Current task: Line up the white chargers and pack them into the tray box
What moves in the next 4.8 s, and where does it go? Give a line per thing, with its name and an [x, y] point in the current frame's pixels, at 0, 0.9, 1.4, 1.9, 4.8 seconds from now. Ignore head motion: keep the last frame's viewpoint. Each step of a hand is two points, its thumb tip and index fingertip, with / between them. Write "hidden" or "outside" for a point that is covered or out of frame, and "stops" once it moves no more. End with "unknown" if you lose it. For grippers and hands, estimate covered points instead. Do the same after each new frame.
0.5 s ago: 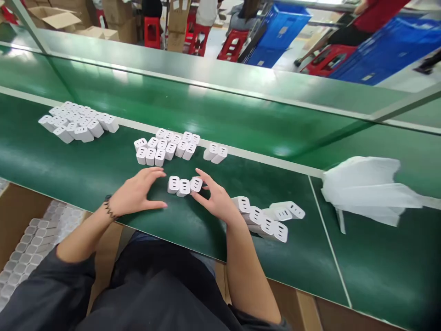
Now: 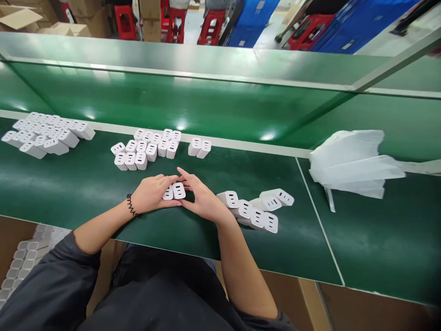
left hand: [181, 203]/[178, 179] [169, 213]/[176, 175] [180, 209]/[180, 182] unknown
right hand: [180, 199]/[177, 169] [180, 202]/[174, 173] [178, 201]/[178, 167] [169, 198]/[172, 174] [166, 206]/[170, 180]

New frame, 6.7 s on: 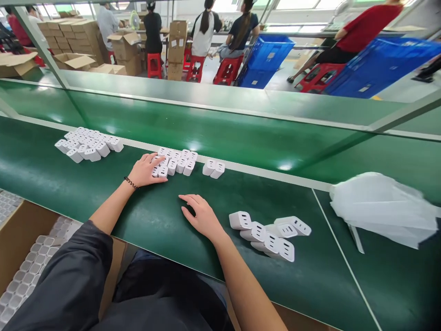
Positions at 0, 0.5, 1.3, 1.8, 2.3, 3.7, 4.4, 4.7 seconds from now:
white charger: hidden hidden [166, 190] [162, 196] [163, 200] hidden hidden [154, 198]
white charger: hidden [188, 199] [192, 202] [193, 203] [199, 205] [185, 200] stops
white charger: hidden hidden [181, 184] [181, 184] [181, 184] [181, 184] [193, 189] [197, 199]
white charger: hidden hidden [190, 184] [190, 184] [190, 184] [190, 184] [204, 190] [207, 203]
left hand: [165, 180]/[164, 158] [186, 210]/[191, 180] [170, 204]/[178, 179] [169, 207]/[173, 190] [169, 210]/[174, 194] [177, 209]/[172, 191] [177, 206]/[186, 186] [166, 214]/[178, 188]
right hand: [184, 206]/[177, 198] [190, 209]/[189, 183] [190, 209]/[189, 196] [190, 211]/[187, 195] [192, 212]/[192, 199] [188, 214]/[188, 195] [194, 199]/[191, 185] [198, 204]/[192, 195]

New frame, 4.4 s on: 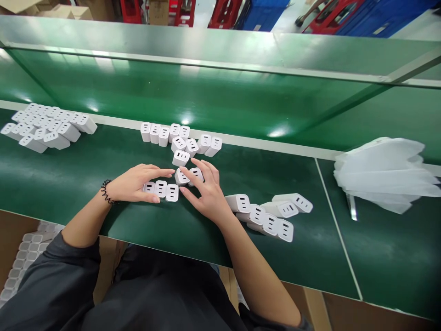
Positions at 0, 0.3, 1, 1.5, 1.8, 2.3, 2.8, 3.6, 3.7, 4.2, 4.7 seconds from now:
white charger: hidden [138, 191] [143, 190] [147, 189] [149, 189] [137, 192] [137, 192] [138, 192] [140, 193] stops
white charger: [149, 188] [149, 190] [161, 196] [161, 197] [161, 192] [149, 191] [149, 191] [149, 191] [152, 192] [157, 194] [157, 194]
white charger: [161, 188] [160, 189] [172, 196] [172, 197] [162, 194] stops
white charger: [172, 192] [172, 192] [185, 196] [185, 199] [184, 198] [169, 196] stops
white charger: [182, 176] [187, 187] [197, 199] [197, 202] [196, 201] [184, 200] [183, 201] [184, 201] [186, 200] [191, 199] [190, 200]
white charger: [196, 175] [199, 190] hidden hidden hidden [195, 203] [195, 204] [195, 204] [198, 204] [203, 204] [202, 204]
left hand: [162, 203]/[174, 173] [152, 210]/[165, 175] [174, 206]/[174, 186] [174, 209]/[175, 188] [163, 200]/[168, 174] [154, 172]/[155, 170] [154, 175]/[155, 172] [141, 205]/[152, 187] [144, 203]/[154, 189] [144, 206]/[160, 181] [138, 201]/[153, 187]
right hand: [184, 187]/[179, 171] [189, 193]/[182, 182] [184, 206]/[183, 191] [183, 209]/[184, 194] [183, 209]/[182, 192] [180, 208]/[179, 193] [180, 207]/[178, 194] [180, 207]/[179, 193] [182, 207]/[180, 193] [186, 208]/[184, 192] [186, 207]/[184, 191]

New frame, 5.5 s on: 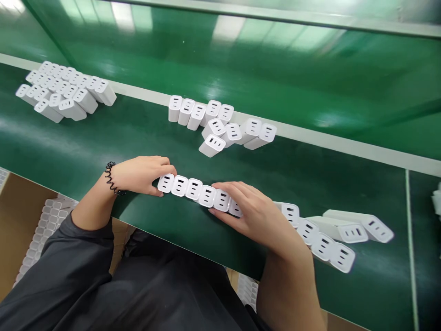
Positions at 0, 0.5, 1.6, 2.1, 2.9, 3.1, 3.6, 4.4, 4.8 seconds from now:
left hand: [159, 192]/[171, 179] [161, 191]/[172, 177] [162, 191]/[173, 175] [185, 210]/[197, 176] [180, 199]/[192, 174] [179, 195]/[192, 174] [179, 193]/[192, 175] [182, 190]/[188, 171] [181, 190]/[190, 171]
right hand: [213, 205]/[212, 189] [213, 206]/[212, 190] [212, 200]/[212, 182] [209, 205]/[211, 177] [208, 204]/[211, 181] stops

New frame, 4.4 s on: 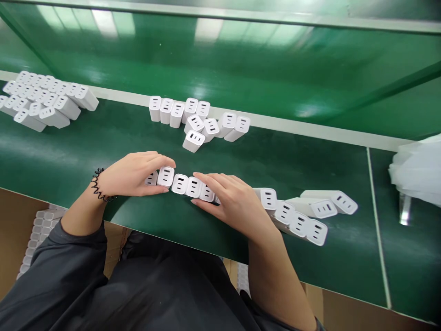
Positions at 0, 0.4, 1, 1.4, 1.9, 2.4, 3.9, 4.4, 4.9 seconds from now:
white charger: [207, 192] [207, 192] [207, 191] [207, 190] [223, 195] [223, 195] [208, 195] [209, 195] [217, 195]
white charger: hidden hidden hidden [220, 197] [248, 167] [269, 169] [282, 169] stops
left hand: [167, 187]/[172, 168] [167, 186]/[174, 168] [167, 186]/[175, 170] [172, 194]/[179, 172] stops
right hand: [195, 197]/[195, 176] [196, 197]/[194, 176] [195, 197]/[194, 176] [198, 199]/[199, 176] [237, 174]/[253, 155] [260, 168]/[274, 154] [197, 200]/[195, 171] [199, 200]/[197, 170] [208, 195]/[204, 174]

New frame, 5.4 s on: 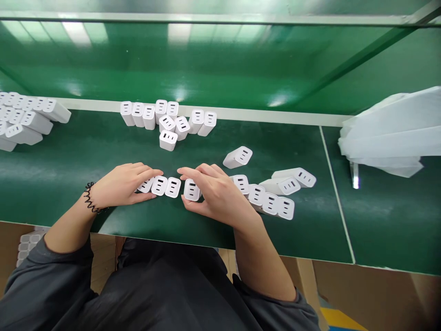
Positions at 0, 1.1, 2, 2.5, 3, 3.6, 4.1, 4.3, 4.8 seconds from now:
white charger: hidden hidden hidden [136, 187] [149, 189] stops
white charger: [145, 185] [146, 185] [149, 188] [151, 188] [162, 187] [165, 188] stops
white charger: [159, 186] [159, 185] [162, 188] [164, 189] [175, 185] [178, 187] stops
white charger: [173, 188] [173, 188] [175, 189] [178, 190] [188, 187] [190, 190] stops
white charger: [192, 189] [191, 186] [223, 161] stops
left hand: [156, 193]/[161, 175] [156, 194]/[160, 175] [159, 199]/[162, 176] [144, 202]/[155, 164] [157, 199]/[167, 171] [162, 200]/[170, 172] stops
right hand: [187, 191]/[177, 173] [187, 188]/[180, 171] [170, 198]/[169, 179] [168, 198]/[167, 180] [176, 194]/[173, 177] [175, 195]/[173, 178] [176, 196]/[173, 179] [175, 196]/[172, 178] [172, 198]/[171, 178]

